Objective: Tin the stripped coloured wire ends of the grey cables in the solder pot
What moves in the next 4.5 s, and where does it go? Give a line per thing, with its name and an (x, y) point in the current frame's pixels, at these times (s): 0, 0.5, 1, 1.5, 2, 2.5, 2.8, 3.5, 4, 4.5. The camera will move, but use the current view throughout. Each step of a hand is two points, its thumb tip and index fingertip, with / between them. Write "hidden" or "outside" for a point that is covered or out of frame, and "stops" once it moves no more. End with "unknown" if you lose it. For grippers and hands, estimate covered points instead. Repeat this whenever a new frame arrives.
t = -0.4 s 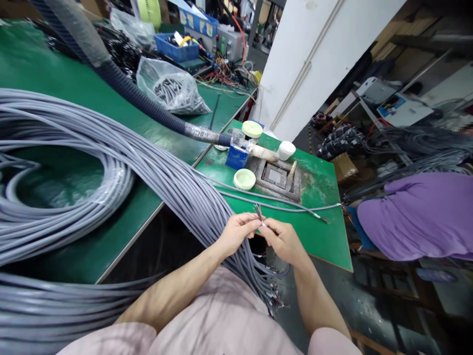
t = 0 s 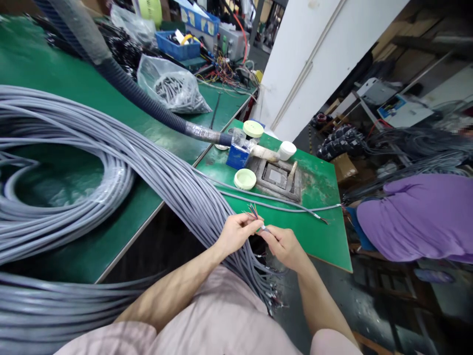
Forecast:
grey cable with stripped coloured wire ends: (268, 231) (264, 235) (301, 282) hidden hidden hidden hidden hidden hidden hidden
grey cable with stripped coloured wire ends: (273, 208) (273, 208) (273, 208) (281, 209) (286, 228) (275, 238) (260, 247) (271, 242) (268, 246) (264, 247)
left hand: (265, 221)/(259, 228) (263, 218)/(265, 225) (266, 219)/(267, 217) (267, 207)/(265, 206) (264, 224)/(264, 224) (272, 228)/(273, 228) (262, 223)/(262, 231) (268, 221)/(264, 226) (261, 222)/(259, 227) (261, 228)/(257, 228)
right hand: (262, 231)/(263, 245) (261, 236)/(258, 248) (300, 276)/(303, 294) (260, 270)/(253, 269) (321, 224)/(316, 222) (277, 261)/(267, 250) (266, 275)/(256, 272) (272, 249)/(267, 258) (269, 251)/(265, 261) (265, 252)/(260, 263)

